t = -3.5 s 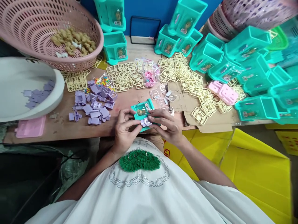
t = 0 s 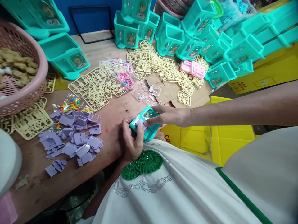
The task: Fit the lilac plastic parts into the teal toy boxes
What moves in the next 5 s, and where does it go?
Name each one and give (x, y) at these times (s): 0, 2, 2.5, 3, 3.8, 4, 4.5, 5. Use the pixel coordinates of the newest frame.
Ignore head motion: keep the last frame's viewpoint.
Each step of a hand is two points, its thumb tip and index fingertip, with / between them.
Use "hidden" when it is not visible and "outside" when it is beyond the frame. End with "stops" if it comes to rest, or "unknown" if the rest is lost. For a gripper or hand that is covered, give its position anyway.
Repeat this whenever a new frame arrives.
teal toy box: (146, 123) (133, 122) (134, 128) (134, 128) (131, 122) stops
lilac plastic door piece: (139, 123) (123, 123) (126, 128) (126, 128) (126, 120) (127, 121) (127, 122) (130, 126)
small pink plastic piece: hidden (124, 79) (126, 85) (122, 121) (130, 119) (131, 120) (127, 121) (131, 125)
left hand: (140, 123)/(137, 120) (112, 118)/(121, 115) (114, 120)/(110, 112) (121, 124)/(120, 117) (143, 124)/(120, 119) (143, 124)/(121, 120) (140, 125)/(122, 119) (140, 125)/(121, 119)
right hand: (139, 128)/(147, 121) (131, 80)/(127, 81) (128, 87)/(126, 82) (126, 119)/(122, 124) (131, 116)/(131, 117) (131, 116)/(131, 117) (129, 118)/(133, 124) (129, 118)/(134, 123)

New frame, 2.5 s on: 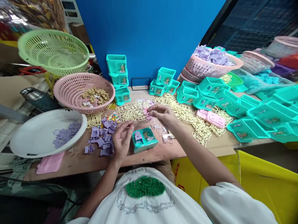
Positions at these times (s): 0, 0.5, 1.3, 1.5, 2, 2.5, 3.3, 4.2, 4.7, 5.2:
lilac plastic door piece: (138, 136) (138, 136) (140, 135) (140, 136) (140, 137) (141, 140) (144, 145) (147, 147) (138, 150) (139, 148)
small pink plastic piece: (146, 113) (138, 129) (143, 135) (143, 136) (141, 136) (142, 139) (145, 145) (148, 146) hidden hidden
left hand: (134, 127)/(133, 123) (137, 129)/(137, 127) (151, 145)/(137, 134) (151, 145)/(137, 134) (149, 144)/(138, 134) (149, 144)/(137, 134) (149, 153)/(139, 137) unknown
right hand: (147, 113)/(147, 111) (140, 128)/(137, 132) (144, 133)/(144, 135) (144, 134)/(144, 135) (142, 135)/(144, 140) (143, 135)/(145, 139) (147, 147)/(147, 152) (149, 152)/(148, 157) (171, 135)/(169, 139) (140, 116)/(140, 116)

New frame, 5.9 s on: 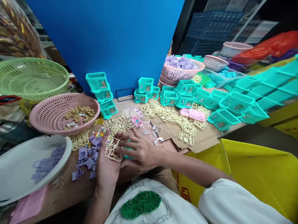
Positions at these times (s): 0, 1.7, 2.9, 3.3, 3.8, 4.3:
cream plastic accessory frame: (114, 149) (139, 162) (140, 149) (128, 153) (106, 172) (112, 166)
cream plastic accessory frame: (186, 138) (186, 138) (142, 145) (134, 161) (112, 173) (117, 166)
left hand: (103, 140)/(109, 132) (141, 147)/(144, 136) (131, 133)/(141, 129) (138, 150)/(134, 141) (112, 163)/(111, 163) (119, 159)/(120, 157)
right hand: (123, 153)/(118, 144) (165, 161)/(158, 153) (154, 152)/(153, 145) (140, 158)/(141, 158) (138, 126)/(138, 129) (103, 131)/(103, 132)

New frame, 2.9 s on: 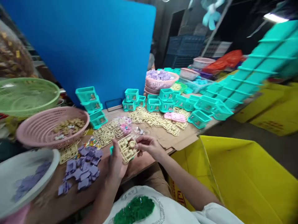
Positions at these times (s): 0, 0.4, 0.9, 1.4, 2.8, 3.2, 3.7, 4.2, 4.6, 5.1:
cream plastic accessory frame: (126, 150) (114, 154) (94, 175) (101, 171) (98, 170) (100, 168) (100, 167) (86, 161) (98, 157) (100, 156)
cream plastic accessory frame: (129, 148) (122, 163) (100, 178) (105, 172) (105, 174) (106, 172) (107, 172) (90, 162) (100, 158) (104, 156)
pastel sticker sheet: hidden hidden hidden hidden hidden (119, 119) (116, 120) (109, 122) (99, 146) (104, 152)
left hand: (116, 136)/(127, 133) (121, 149)/(120, 144) (99, 166)/(100, 167) (107, 163)/(109, 161) (101, 164)/(106, 161) (102, 162)/(109, 159) (103, 161)/(108, 159) (59, 169)/(91, 147) (78, 165)/(98, 138) (96, 149)/(102, 135)
right hand: (134, 149)/(136, 145) (124, 157)/(127, 158) (125, 131)/(125, 134) (94, 141)/(93, 141) (109, 115)/(110, 113) (118, 120)/(120, 118) (111, 117)/(113, 116) (110, 119)/(111, 115) (105, 143)/(111, 139) (102, 154)/(106, 151)

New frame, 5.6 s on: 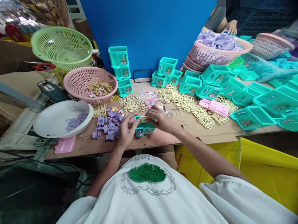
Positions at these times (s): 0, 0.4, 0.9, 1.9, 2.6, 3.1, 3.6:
teal toy box: (145, 127) (144, 125) (144, 124) (141, 120) (142, 125) (143, 127) (146, 129)
pink plastic lid: (219, 108) (219, 108) (219, 108) (163, 141) (147, 119) (143, 120) (146, 122)
left hand: (138, 119)/(138, 115) (140, 120)/(142, 117) (144, 118)/(144, 117) (156, 125)/(151, 122) (143, 126)/(135, 109) (142, 129)/(140, 117) (142, 129)/(139, 115)
right hand: (145, 118)/(145, 120) (149, 121)/(145, 123) (187, 103)/(185, 99) (165, 160)/(149, 131) (144, 129)/(137, 112) (141, 131)/(135, 116) (145, 116)/(136, 108)

